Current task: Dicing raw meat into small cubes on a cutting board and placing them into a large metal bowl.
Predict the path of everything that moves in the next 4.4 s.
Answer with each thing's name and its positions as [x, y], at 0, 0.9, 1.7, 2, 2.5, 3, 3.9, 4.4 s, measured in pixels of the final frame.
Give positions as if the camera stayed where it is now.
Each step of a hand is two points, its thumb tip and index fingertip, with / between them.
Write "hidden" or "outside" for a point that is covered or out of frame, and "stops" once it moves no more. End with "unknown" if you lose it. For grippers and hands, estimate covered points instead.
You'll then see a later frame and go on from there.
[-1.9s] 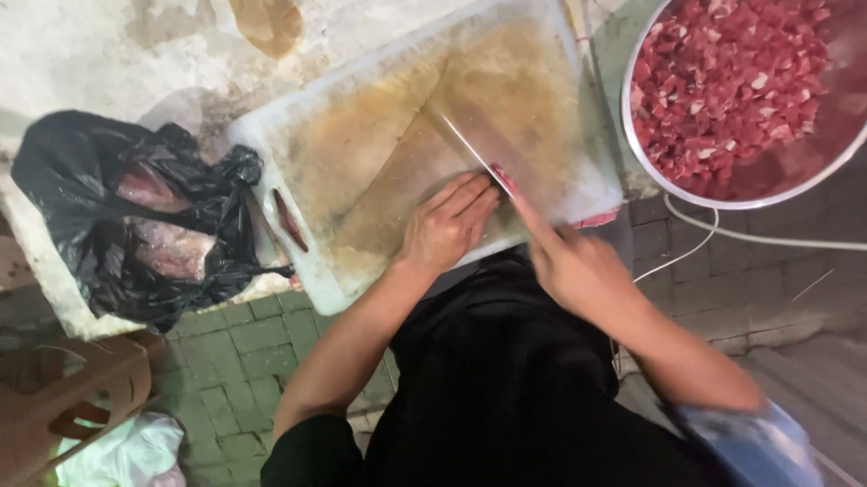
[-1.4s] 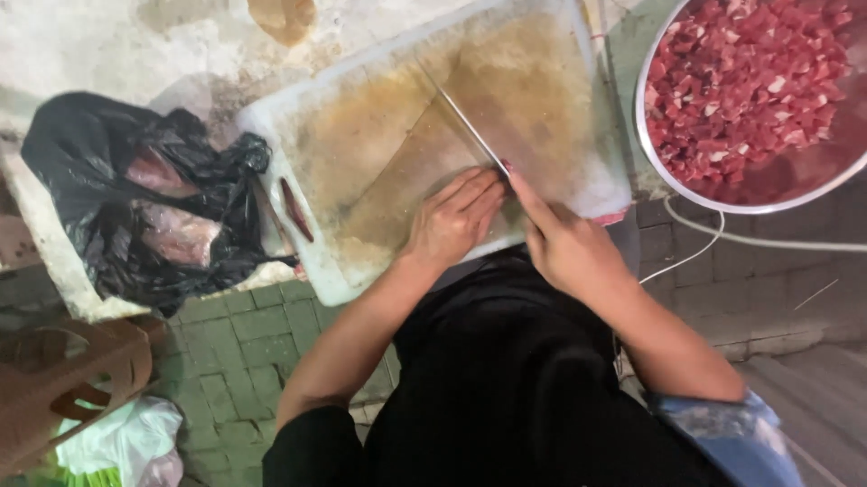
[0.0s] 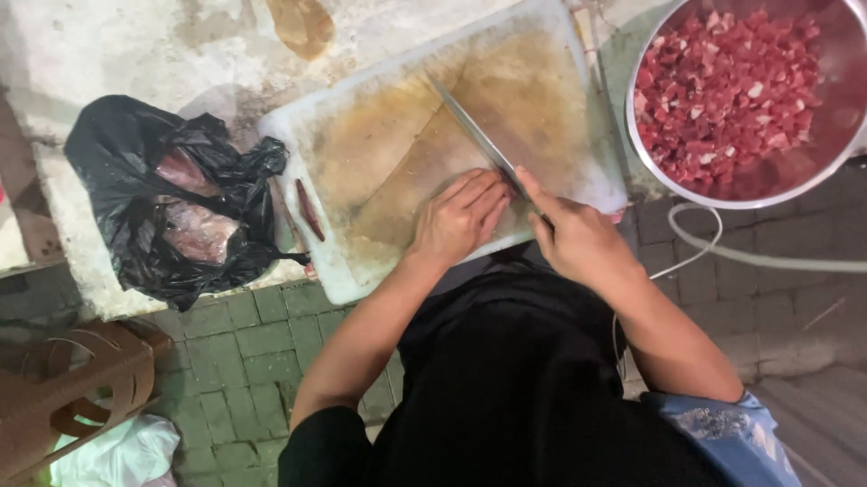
large kitchen knife: [493, 154] [497, 191] [592, 225] [553, 215] [545, 198] [549, 200] [525, 151] [533, 188]
small piece of raw meat: [505, 184] [527, 184] [518, 163] [527, 176] [527, 175] [526, 169] stops
left hand: [510, 198]/[507, 189] [508, 192]/[517, 180] [518, 176]/[521, 170] [526, 189]/[525, 188] [528, 185]/[529, 182] [526, 182]/[529, 176] [525, 185]/[527, 180] [522, 183]/[522, 183]
right hand: [537, 220]/[518, 172] [536, 220]/[533, 203] [609, 293]/[621, 246] [588, 284]/[577, 252] [576, 266]/[567, 227] [584, 274]/[575, 230] [554, 222]/[545, 180] [568, 259]/[555, 214]

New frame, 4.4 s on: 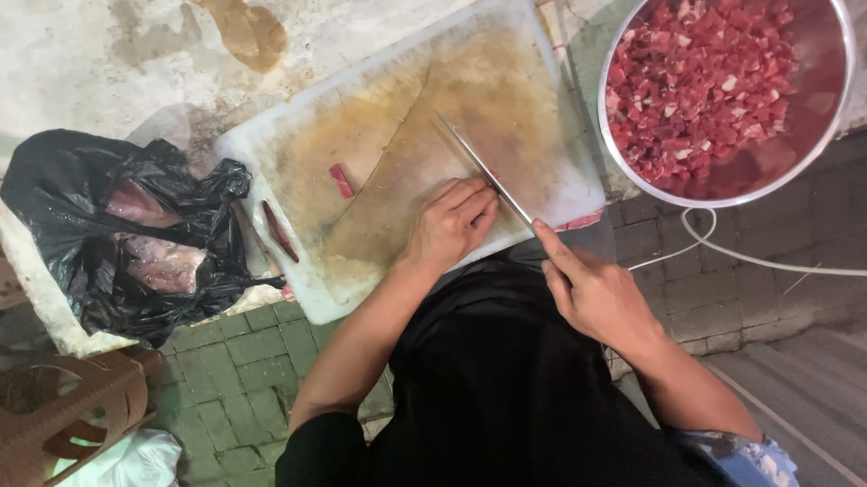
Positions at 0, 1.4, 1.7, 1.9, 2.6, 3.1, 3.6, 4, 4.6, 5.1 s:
large kitchen knife: [509, 199] [490, 189] [492, 195] [503, 205] [514, 180] [625, 253] [546, 221] [576, 211] [660, 181] [539, 194]
small strip of raw meat: [341, 180] [341, 180] [341, 180] [341, 180] [341, 180] [341, 180] [341, 180] [341, 180] [345, 181] [464, 188]
small piece of raw meat: [493, 184] [495, 188] [494, 188] [494, 189] [486, 203] [499, 180] [505, 187] [571, 171] hidden hidden
left hand: [497, 197]/[496, 197] [488, 205]/[496, 204] [487, 203]/[494, 203] [489, 201]/[492, 203] [486, 202]/[482, 196] [513, 220]/[512, 172] [519, 207]/[512, 162] [577, 179]/[575, 151] [335, 149]/[318, 121] [483, 200]/[468, 177]
right hand: [549, 269]/[533, 225] [533, 260]/[519, 220] [526, 255]/[510, 213] [542, 272]/[526, 232] [562, 243]/[545, 210] [669, 300]/[660, 287] [578, 267]/[568, 239] [586, 276]/[593, 239] [634, 279]/[657, 246] [561, 267]/[571, 228]

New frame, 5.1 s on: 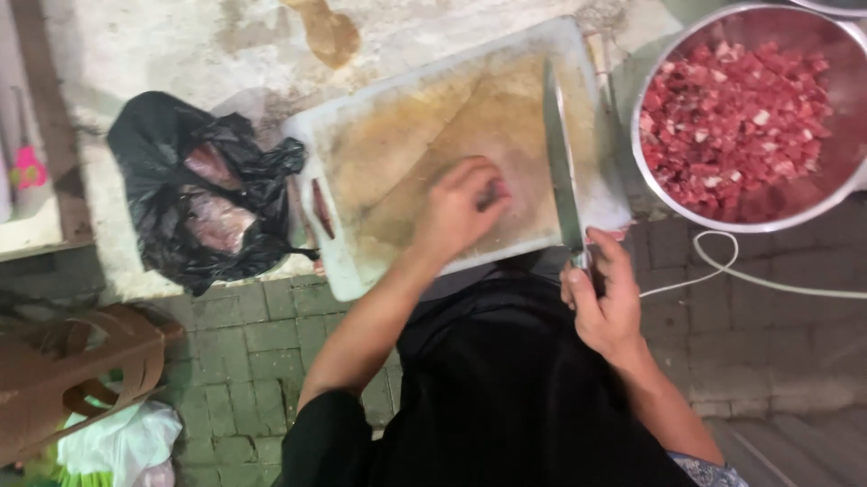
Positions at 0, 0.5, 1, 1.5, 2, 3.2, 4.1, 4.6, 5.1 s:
large kitchen knife: [566, 198] [544, 203] [537, 183] [523, 170] [537, 188] [550, 209] [591, 238] [549, 214] [541, 211]
small strip of raw meat: [496, 191] [524, 187] [522, 181] [518, 181] [520, 181] hidden [531, 188] [529, 198] [531, 191]
left hand: [513, 201]/[502, 177] [519, 191]/[525, 183] [518, 182]/[524, 178] [519, 189]/[524, 181] [516, 188]/[525, 181] [526, 189]/[530, 182] [528, 197]/[531, 194] [532, 204]/[535, 203] [531, 202]/[535, 203]
right hand: [579, 270]/[593, 232] [561, 267]/[557, 223] [563, 245]/[556, 205] [557, 233]/[541, 189] [570, 258]/[558, 217] [580, 250]/[558, 240] [603, 303]/[611, 269] [564, 279]/[564, 232] [566, 282]/[556, 243]

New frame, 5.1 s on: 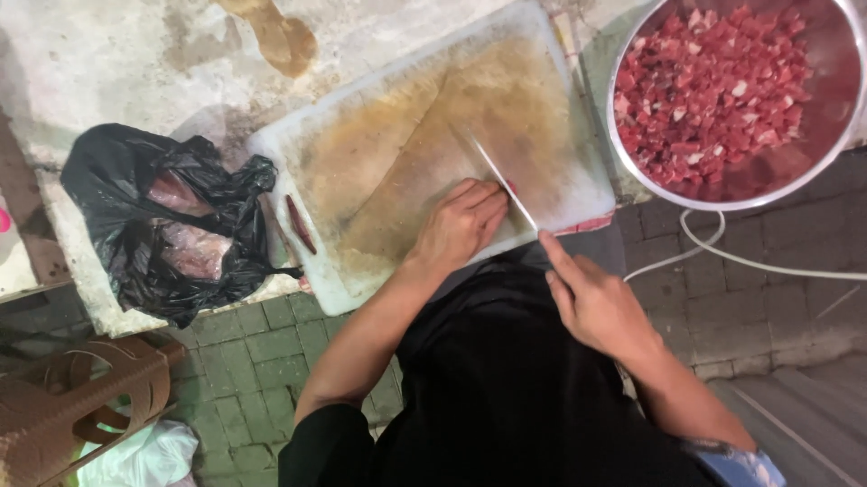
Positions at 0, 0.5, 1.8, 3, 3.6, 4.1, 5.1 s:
large kitchen knife: [522, 207] [521, 201] [522, 214] [495, 181] [492, 189] stops
small strip of raw meat: [509, 188] [506, 192] [501, 191] [498, 196] [494, 194] [491, 191] [481, 194]
left hand: [509, 202]/[513, 201] [511, 202]/[511, 198] [502, 205]/[502, 201] [494, 203]/[495, 198] [489, 206]/[490, 201] [485, 200]/[488, 202] [480, 200]/[478, 199]
right hand: [553, 278]/[540, 240] [555, 273]/[542, 229] [560, 283]/[544, 243] [533, 253]/[519, 210] [530, 258]/[515, 218] [527, 254]/[511, 210] [521, 249]/[505, 207]

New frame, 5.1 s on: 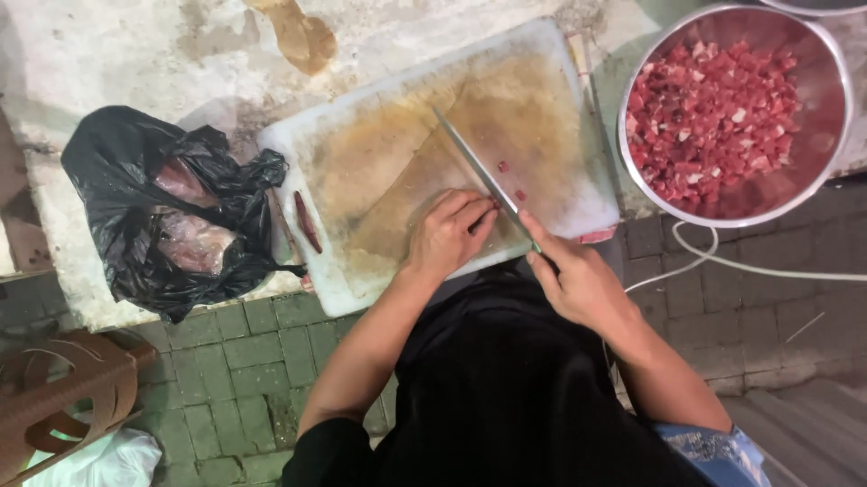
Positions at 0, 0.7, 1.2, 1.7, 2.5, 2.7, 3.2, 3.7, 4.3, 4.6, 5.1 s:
large kitchen knife: [503, 198] [506, 211] [527, 204] [536, 218] [495, 174] [528, 190] [538, 203] [540, 223] [585, 248] [539, 232] [538, 242]
small strip of raw meat: [497, 202] [498, 190] [500, 195] [510, 195] [508, 195] [513, 192] hidden hidden [512, 190] stops
left hand: [495, 207]/[494, 206] [497, 207]/[495, 206] [493, 206]/[496, 202] [508, 202]/[508, 196] [504, 210]/[501, 209] [504, 196]/[510, 187] [536, 211]/[547, 197] [549, 269]/[570, 216] [511, 200]/[519, 161] [523, 208]/[519, 170] [520, 198]/[522, 178]
right hand: [532, 257]/[519, 216] [535, 273]/[520, 233] [551, 269]/[543, 228] [562, 287]/[556, 238] [526, 240]/[514, 199] [545, 255]/[539, 214] [559, 255]/[560, 229] [568, 265]/[572, 250] [614, 295]/[607, 272] [564, 274]/[558, 253] [562, 281]/[556, 259]

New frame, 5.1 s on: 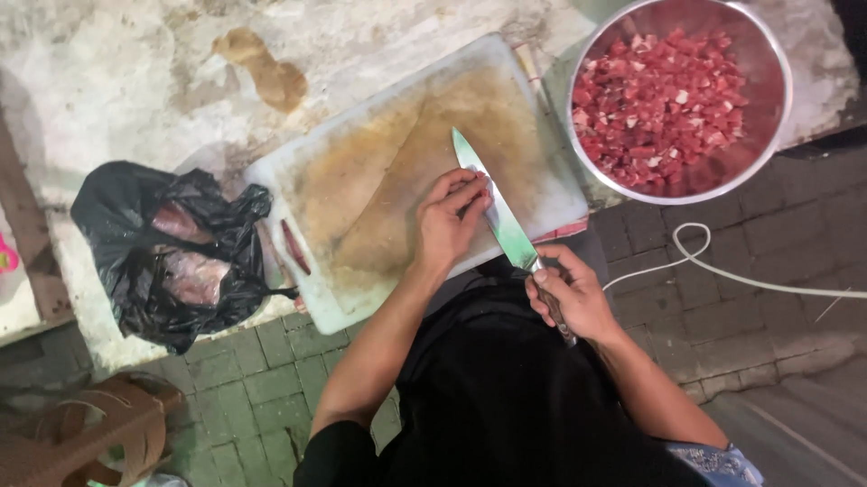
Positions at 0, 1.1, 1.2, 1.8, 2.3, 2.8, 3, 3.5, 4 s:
large kitchen knife: [512, 238] [582, 233] [549, 220] [450, 175] [457, 167] [467, 167] [516, 165] [543, 165] [549, 189]
left hand: [488, 198]/[486, 179] [371, 165]/[362, 147] [342, 214]/[332, 200] [311, 300]/[292, 288] [318, 293]/[296, 283] [283, 276]/[278, 267] [276, 252]/[268, 245] [286, 247]/[269, 246] [279, 235]/[264, 228]
right hand: [540, 273]/[531, 253] [587, 302]/[602, 269] [567, 291]/[576, 256] [486, 228]/[476, 197] [484, 227]/[479, 191] [507, 227]/[498, 180] [534, 236]/[552, 198] [553, 219]/[577, 192] [556, 241]/[578, 214]

